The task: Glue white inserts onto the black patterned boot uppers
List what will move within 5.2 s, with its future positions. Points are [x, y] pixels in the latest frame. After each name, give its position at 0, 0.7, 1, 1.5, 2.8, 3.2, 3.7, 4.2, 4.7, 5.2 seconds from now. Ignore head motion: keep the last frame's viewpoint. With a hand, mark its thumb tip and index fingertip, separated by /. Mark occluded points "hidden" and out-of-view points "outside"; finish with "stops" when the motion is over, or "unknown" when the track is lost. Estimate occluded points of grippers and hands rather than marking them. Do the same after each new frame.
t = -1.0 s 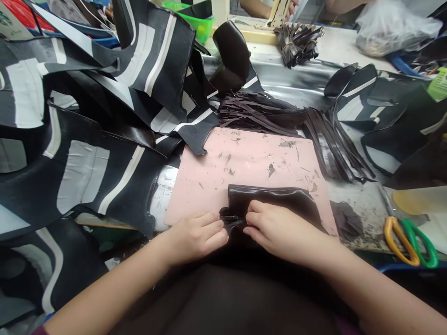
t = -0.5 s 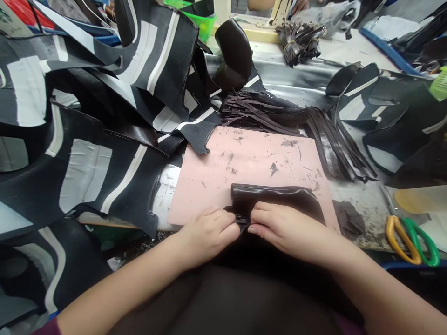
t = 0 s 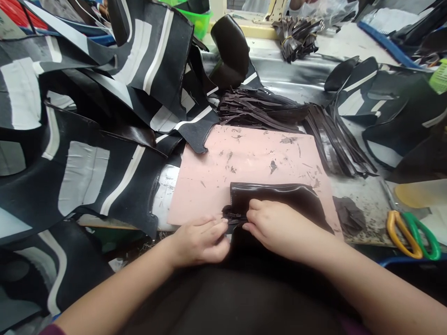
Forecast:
dark glossy leather boot upper with zipper: [271, 211] [270, 210] [271, 209] [268, 210] [265, 208] [264, 207] [263, 205] [261, 206] stops
left hand: [224, 237]/[228, 243] [226, 233]/[230, 234] [226, 233]/[230, 234] [232, 243]/[237, 226] [252, 234]/[249, 237] [254, 237]/[250, 236] [252, 235]/[270, 225] [257, 241]/[273, 226] [270, 241]/[282, 229] [282, 244]/[292, 233]
right hand: [247, 224]/[254, 229] [243, 218]/[249, 221] [242, 219]/[247, 221] [259, 217]/[263, 221] [273, 220]/[274, 223] [272, 224]/[277, 223] [289, 220]/[294, 228] [286, 217]/[292, 228] [306, 224]/[310, 238] [302, 222]/[305, 232]

